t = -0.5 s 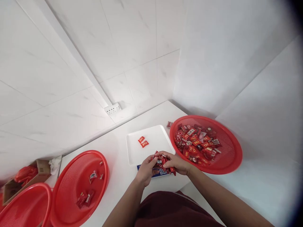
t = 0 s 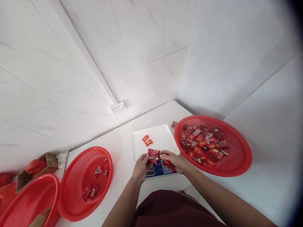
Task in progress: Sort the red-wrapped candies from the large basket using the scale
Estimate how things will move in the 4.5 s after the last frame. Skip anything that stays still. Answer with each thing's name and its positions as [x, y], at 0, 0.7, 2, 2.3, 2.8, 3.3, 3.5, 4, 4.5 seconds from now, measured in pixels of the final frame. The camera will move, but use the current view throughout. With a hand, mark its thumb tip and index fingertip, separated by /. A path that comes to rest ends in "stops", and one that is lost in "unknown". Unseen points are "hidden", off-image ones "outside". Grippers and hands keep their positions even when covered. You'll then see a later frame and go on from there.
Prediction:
dark red candy with grey label: [149, 165] [145, 152] stops
red candy with gold print: hidden [172, 167] [162, 150] stops
handful of red candies: [168, 165] [176, 169] [142, 175] [140, 176] [143, 173] [145, 175] [145, 176] stops
left hand: [149, 153]/[150, 153] [149, 158]/[145, 152] [145, 171]/[145, 171] [142, 170]/[141, 169] [145, 169]/[144, 168] [146, 170]/[145, 169] [146, 171]/[146, 170] stops
right hand: [160, 156]/[159, 154] [169, 160]/[167, 155] [164, 150]/[164, 141] [186, 147]/[184, 140] [196, 158]/[194, 146] [201, 149]/[200, 147] [204, 151]/[202, 145] [196, 155]/[193, 152] [180, 145]/[180, 143]

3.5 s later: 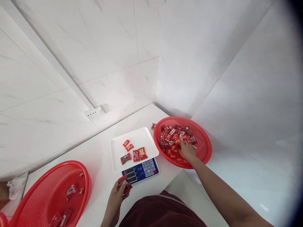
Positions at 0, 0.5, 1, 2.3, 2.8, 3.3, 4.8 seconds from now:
handful of red candies: [125, 185] [126, 187] [126, 187] [129, 180] [130, 181] [129, 181] [140, 186]
large red and white candy packet: hidden hidden hidden hidden [173, 144] [155, 152] [132, 160]
left hand: [126, 180]/[127, 178] [126, 182]/[127, 180] [127, 181]/[128, 180] [131, 175]/[129, 175] [132, 176]/[131, 175] [127, 178]/[129, 177] [145, 195]/[143, 189]
right hand: [179, 149]/[177, 143] [173, 154]/[171, 151] [158, 146]/[158, 145] [179, 150]/[179, 140] [175, 140]/[174, 137] [156, 146]/[156, 145] [144, 188]/[140, 184]

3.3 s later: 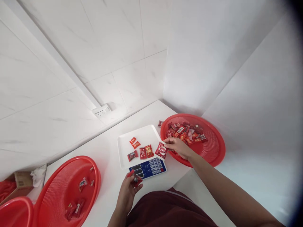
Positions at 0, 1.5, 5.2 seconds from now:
handful of red candies: [136, 178] [147, 184] hidden
large red and white candy packet: [161, 150] [138, 158] [138, 158]
red plastic basket: [68, 194] [68, 194] [23, 211]
left hand: [134, 175]/[136, 174] [151, 193]/[150, 187] [74, 188]/[70, 184]
right hand: [163, 145]/[163, 144] [150, 185]/[147, 181] [187, 150]/[188, 148]

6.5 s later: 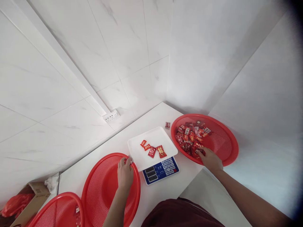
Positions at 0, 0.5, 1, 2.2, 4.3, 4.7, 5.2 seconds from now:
dark red candy with grey label: [123, 172] [104, 187] stops
red candy with gold print: [161, 151] [161, 151] [158, 149] [127, 176] stops
large red and white candy packet: [130, 160] [117, 172] stops
small orange-red candy: hidden hidden hidden hidden hidden [169, 151] [146, 156]
left hand: [130, 165]/[133, 158] [159, 148]/[148, 139] [161, 152]/[157, 144] [143, 159]/[141, 153] [136, 173]/[131, 165] [163, 161]/[160, 156] [150, 156]/[149, 157]
right hand: [198, 149]/[198, 149] [197, 149]/[198, 149] [198, 149]/[198, 149] [197, 149]/[198, 149] [200, 140]/[198, 136] [172, 145]/[169, 141] [154, 154]/[154, 143]

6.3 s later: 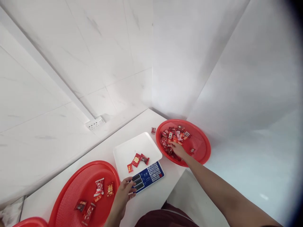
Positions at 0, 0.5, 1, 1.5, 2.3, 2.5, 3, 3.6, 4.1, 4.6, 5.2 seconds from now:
red and pink candy packet: hidden hidden hidden hidden [150, 160] [144, 168] [142, 172] [143, 158] [142, 154] stops
handful of red candies: hidden hidden hidden hidden [152, 166] [141, 173] [138, 183] [134, 189] [134, 192] [136, 198] hidden
left hand: [132, 179]/[132, 178] [135, 180]/[133, 180] [137, 177]/[136, 177] [139, 179]/[137, 178] [150, 168]/[147, 160] [137, 165]/[140, 163] [142, 174]/[143, 173] [135, 182]/[135, 184] [136, 184]/[136, 187] [140, 188]/[138, 191] [150, 200]/[151, 206]
right hand: [171, 146]/[167, 142] [182, 145]/[179, 143] [169, 148]/[166, 149] [175, 149]/[175, 142] [151, 167]/[149, 164] [143, 174]/[138, 168] [143, 180]/[137, 163] [148, 161]/[147, 149] [144, 172]/[140, 166] [142, 175]/[144, 176] [145, 197]/[146, 197]

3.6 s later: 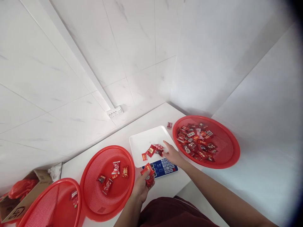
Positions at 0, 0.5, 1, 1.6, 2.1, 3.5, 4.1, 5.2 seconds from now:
handful of red candies: [148, 175] [149, 177] [150, 182] hidden hidden hidden hidden hidden
red candy with white circle: hidden hidden hidden [158, 184] [160, 187] [160, 183] [160, 151] [153, 144]
left hand: [150, 168]/[150, 171] [151, 170]/[150, 173] [154, 175]/[152, 177] [165, 187]/[164, 192] [161, 184]/[159, 191] [155, 178]/[153, 186] [139, 170]/[138, 175] [141, 173]/[141, 176]
right hand: [163, 152]/[163, 141] [159, 162]/[155, 155] [157, 163]/[159, 165] [159, 183]/[160, 184] [160, 183]/[165, 186] [162, 183]/[166, 185] [162, 151]/[166, 154] [177, 148]/[176, 148]

